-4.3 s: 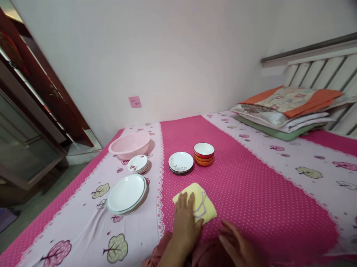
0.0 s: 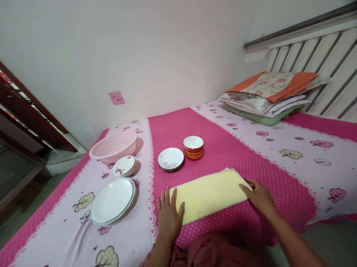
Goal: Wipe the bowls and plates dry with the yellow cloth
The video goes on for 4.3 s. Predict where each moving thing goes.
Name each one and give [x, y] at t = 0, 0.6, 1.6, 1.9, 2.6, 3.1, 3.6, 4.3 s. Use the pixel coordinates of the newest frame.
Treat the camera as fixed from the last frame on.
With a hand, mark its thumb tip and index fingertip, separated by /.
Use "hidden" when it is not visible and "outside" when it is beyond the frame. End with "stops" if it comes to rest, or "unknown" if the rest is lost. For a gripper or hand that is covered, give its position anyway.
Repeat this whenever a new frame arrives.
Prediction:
yellow cloth: [206, 196] [188, 202] [193, 197] [185, 202] [183, 207] [195, 195] [190, 196] [193, 194]
left hand: [180, 203]/[175, 190] [159, 200]/[159, 194] [161, 200]/[161, 194] [162, 200]/[161, 195] [161, 201]/[161, 195] [168, 198]/[164, 193] [168, 195]/[168, 200] [169, 192]/[170, 199]
right hand: [240, 183]/[242, 180] [200, 190]/[195, 187] [179, 207]/[179, 193] [189, 194]/[188, 187] [178, 189]/[176, 186] [178, 198]/[174, 189] [178, 205]/[177, 208] [180, 210]/[176, 199]

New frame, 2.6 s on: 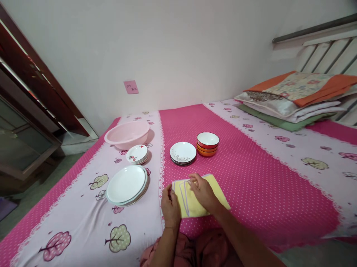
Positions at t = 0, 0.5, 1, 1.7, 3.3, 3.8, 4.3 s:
yellow cloth: [194, 199] [206, 188] [201, 188] [203, 187] [209, 191] [205, 189] [211, 193]
left hand: [172, 190]/[171, 184] [178, 188]/[174, 183] [178, 185]/[177, 190] [180, 182]/[180, 189] [177, 243]/[180, 228] unknown
right hand: [190, 181]/[187, 178] [189, 190]/[185, 180] [189, 196]/[188, 198] [191, 201]/[187, 190] [219, 207]/[211, 191] [196, 193]/[196, 177] [202, 241]/[194, 225]

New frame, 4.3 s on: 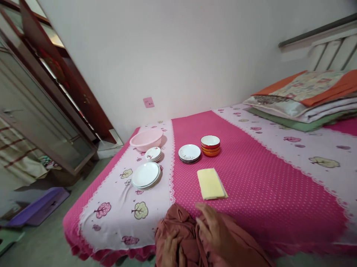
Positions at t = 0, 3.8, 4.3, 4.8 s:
plain white plate: [146, 174] [180, 160] [176, 158] [175, 160]
left hand: [176, 248]/[183, 238] [173, 164]/[172, 159] [168, 162]/[170, 157] [168, 163]/[170, 158]

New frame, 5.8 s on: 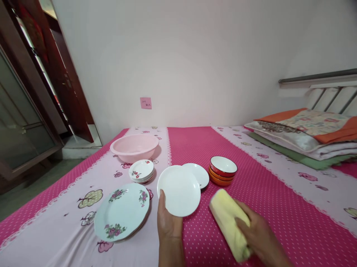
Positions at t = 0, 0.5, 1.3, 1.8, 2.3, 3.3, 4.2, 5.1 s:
yellow cloth: [230, 222] [206, 185] [184, 210] [228, 177] [205, 181] [241, 180] [221, 211] [204, 195]
plain white plate: [178, 191] [197, 194] [183, 192] [188, 198] [201, 204] [199, 199] [221, 234] [187, 201]
left hand: [164, 189]/[167, 183] [190, 190]/[192, 184] [169, 191]/[178, 183] [170, 190]/[175, 183] [188, 190]/[195, 185] [191, 195]/[184, 186] [212, 204]/[209, 208] [171, 190]/[165, 187]
right hand: [235, 216]/[228, 199] [208, 187]/[208, 173] [200, 220]/[182, 215] [235, 188]/[227, 177] [212, 195]/[204, 178] [249, 182]/[246, 171] [215, 215]/[209, 191] [205, 183]/[201, 181]

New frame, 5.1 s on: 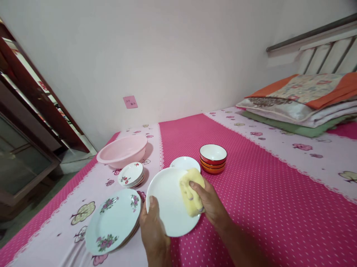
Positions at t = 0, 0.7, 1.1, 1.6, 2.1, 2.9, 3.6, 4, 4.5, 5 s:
yellow cloth: [191, 191] [193, 212] [182, 216] [207, 214] [192, 205] [199, 210] [198, 209] [194, 201] [193, 202] [188, 204]
plain white plate: [173, 202] [169, 207] [165, 194] [181, 218] [170, 201] [172, 213] [173, 203] [170, 201] [172, 189] [165, 200]
left hand: [155, 193]/[152, 190] [155, 195]/[149, 187] [147, 198]/[146, 194] [167, 197]/[168, 196] [150, 194]/[153, 192] [157, 194]/[158, 189] [155, 191]/[152, 186] [154, 191]/[152, 188] [156, 191]/[151, 186] [146, 194]/[145, 191]
right hand: [188, 180]/[188, 177] [184, 189]/[184, 183] [181, 192]/[176, 194] [193, 198]/[191, 188] [187, 185]/[185, 187] [189, 193]/[186, 186] [187, 192]/[187, 186] [189, 183]/[188, 181] [188, 184]/[188, 181] [184, 185]/[184, 183]

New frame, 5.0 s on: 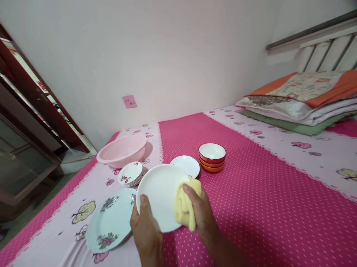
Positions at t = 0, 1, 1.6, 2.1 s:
yellow cloth: [186, 202] [167, 209] [208, 181] [210, 181]
plain white plate: [164, 198] [160, 194] [164, 191] [188, 200]
left hand: [146, 193]/[145, 190] [156, 190]/[156, 182] [152, 199]/[143, 186] [182, 209]/[176, 185]
right hand: [183, 184]/[183, 182] [172, 211]/[157, 199] [200, 175]/[208, 158] [203, 173]/[207, 158]

